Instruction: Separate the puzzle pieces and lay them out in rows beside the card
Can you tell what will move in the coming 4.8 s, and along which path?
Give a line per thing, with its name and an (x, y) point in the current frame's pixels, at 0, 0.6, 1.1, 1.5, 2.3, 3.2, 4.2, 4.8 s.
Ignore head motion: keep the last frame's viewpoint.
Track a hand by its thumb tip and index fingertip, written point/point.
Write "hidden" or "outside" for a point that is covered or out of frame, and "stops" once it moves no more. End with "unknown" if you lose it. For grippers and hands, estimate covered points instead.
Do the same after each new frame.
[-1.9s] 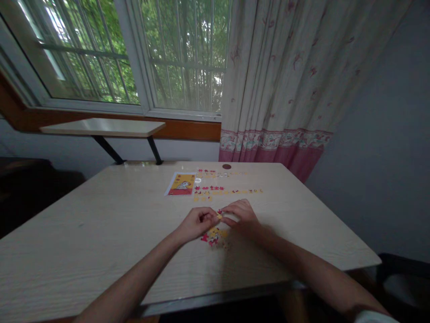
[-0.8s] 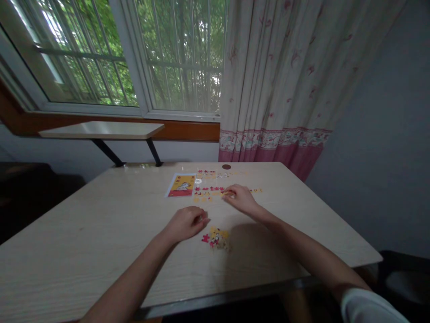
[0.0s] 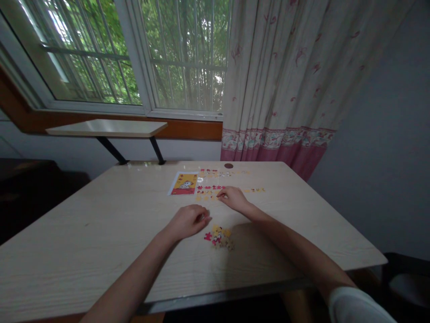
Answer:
yellow puzzle piece: hidden hidden hidden (226, 230) (223, 220) (238, 195) (241, 191) (247, 187)
left hand: (209, 218)/(202, 223) (210, 218)/(202, 223) (214, 225)/(213, 227) (217, 228)/(218, 230) (219, 221)/(219, 222) (216, 220)/(216, 220) (218, 222)/(213, 225) (217, 221)/(213, 225)
right hand: (219, 198)/(218, 197) (221, 198)/(219, 199) (231, 236)/(226, 230) (232, 230)/(230, 229) (226, 216)/(224, 214) (242, 199)/(241, 198) (246, 194)/(245, 193) (246, 189)/(241, 194)

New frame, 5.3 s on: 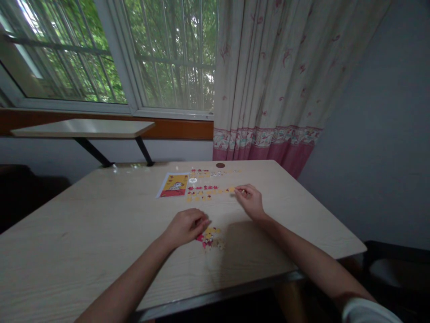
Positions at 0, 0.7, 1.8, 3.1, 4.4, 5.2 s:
yellow puzzle piece: (231, 190) (216, 196) stops
yellow puzzle piece with dark specks: hidden hidden (215, 230) (213, 214) (234, 189) (234, 185)
right hand: (236, 191)/(235, 191) (221, 196)/(219, 196) (217, 227)/(215, 223) (220, 212)/(219, 211) (239, 191)/(237, 190) (238, 189)/(237, 189)

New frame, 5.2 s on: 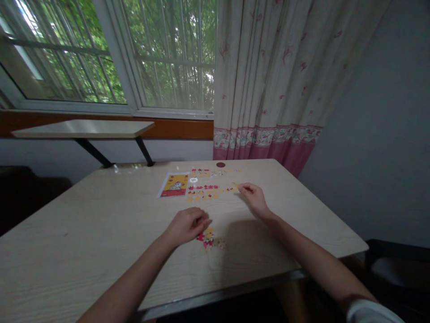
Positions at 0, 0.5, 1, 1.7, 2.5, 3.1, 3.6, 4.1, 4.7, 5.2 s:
yellow puzzle piece with dark specks: (235, 185) (234, 186) (231, 187) (230, 175) (228, 174) stops
yellow puzzle piece: hidden hidden hidden hidden hidden (210, 232) (210, 232) (211, 232) (213, 219) (212, 216)
left hand: (209, 221)/(203, 225) (209, 221)/(203, 225) (208, 221)/(202, 226) (207, 220)/(201, 225) (207, 220)/(201, 225) (206, 219)/(201, 224) (202, 215)/(198, 221) (201, 217)/(194, 224) (209, 225)/(210, 219) (208, 221)/(208, 218)
right hand: (239, 188)/(238, 188) (237, 189)/(237, 189) (237, 186)/(235, 185) (234, 176)/(232, 176) (230, 174)/(229, 174) (230, 174)/(228, 174) (227, 182)/(226, 182) (216, 234)/(209, 232) (215, 223)/(216, 218) (216, 218)/(217, 216)

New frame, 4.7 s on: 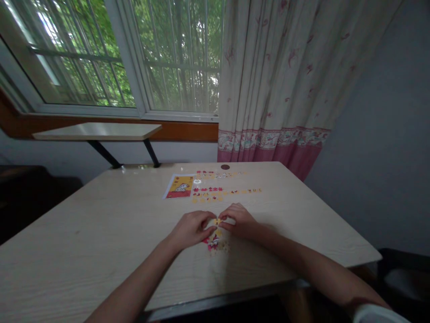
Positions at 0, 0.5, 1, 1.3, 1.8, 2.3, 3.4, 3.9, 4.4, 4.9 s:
yellow puzzle piece: (218, 222) (217, 219) (241, 189) (242, 187) (241, 188) (241, 188) (238, 191) (245, 172) (244, 177) (239, 177)
left hand: (214, 228)/(215, 221) (212, 224)/(213, 221) (210, 221)/(211, 223) (210, 221)/(211, 224) (210, 222)/(210, 225) (213, 224)/(204, 230) stops
right hand: (220, 226)/(220, 221) (221, 221)/(221, 219) (245, 191)/(244, 191) (248, 188)/(247, 187) (246, 189)/(245, 188) (245, 189)/(244, 189) (242, 192)/(242, 191) (245, 175)/(244, 174) (245, 179)/(245, 179) (242, 180)/(238, 179)

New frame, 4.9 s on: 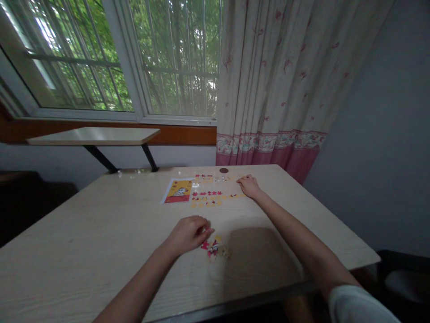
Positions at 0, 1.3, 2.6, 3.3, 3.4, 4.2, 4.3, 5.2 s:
red puzzle piece: (205, 245) (206, 245) (210, 251) (213, 261) stops
left hand: (212, 230)/(204, 235) (206, 245)/(204, 241) (217, 266)/(214, 257) (201, 248)/(203, 249) (202, 246)/(206, 246) (208, 250)/(213, 247) (208, 249)/(213, 247) (202, 241)/(208, 242)
right hand: (241, 183)/(237, 182) (226, 228)/(222, 226) (235, 247)/(234, 243) (239, 252)/(236, 247) (234, 251)/(233, 245) (227, 240)/(225, 239) (227, 248)/(222, 246) (227, 256)/(223, 254)

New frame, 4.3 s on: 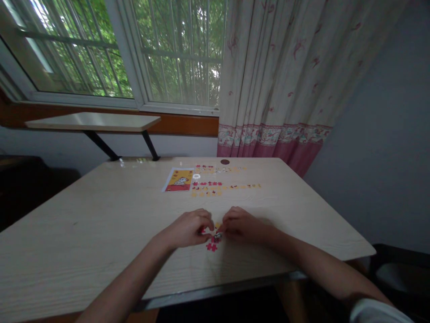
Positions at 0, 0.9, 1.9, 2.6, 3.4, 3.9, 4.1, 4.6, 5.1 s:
red puzzle piece: hidden hidden hidden hidden (221, 216) (222, 212) (233, 198) (237, 190) (238, 188)
left hand: (207, 236)/(212, 234) (201, 228)/(207, 229) (216, 230)/(217, 223) (217, 230)/(216, 225) (217, 221)/(217, 215) (217, 221)/(217, 210) (212, 217)/(212, 214) (211, 217)/(209, 218) (211, 218)/(209, 218)
right hand: (225, 236)/(221, 233) (225, 243)/(222, 240) (224, 238)/(227, 233) (229, 242)/(228, 238) (226, 214)/(227, 213) (228, 214)/(228, 213) (237, 199)/(237, 199) (242, 192)/(241, 191) (244, 190)/(242, 189)

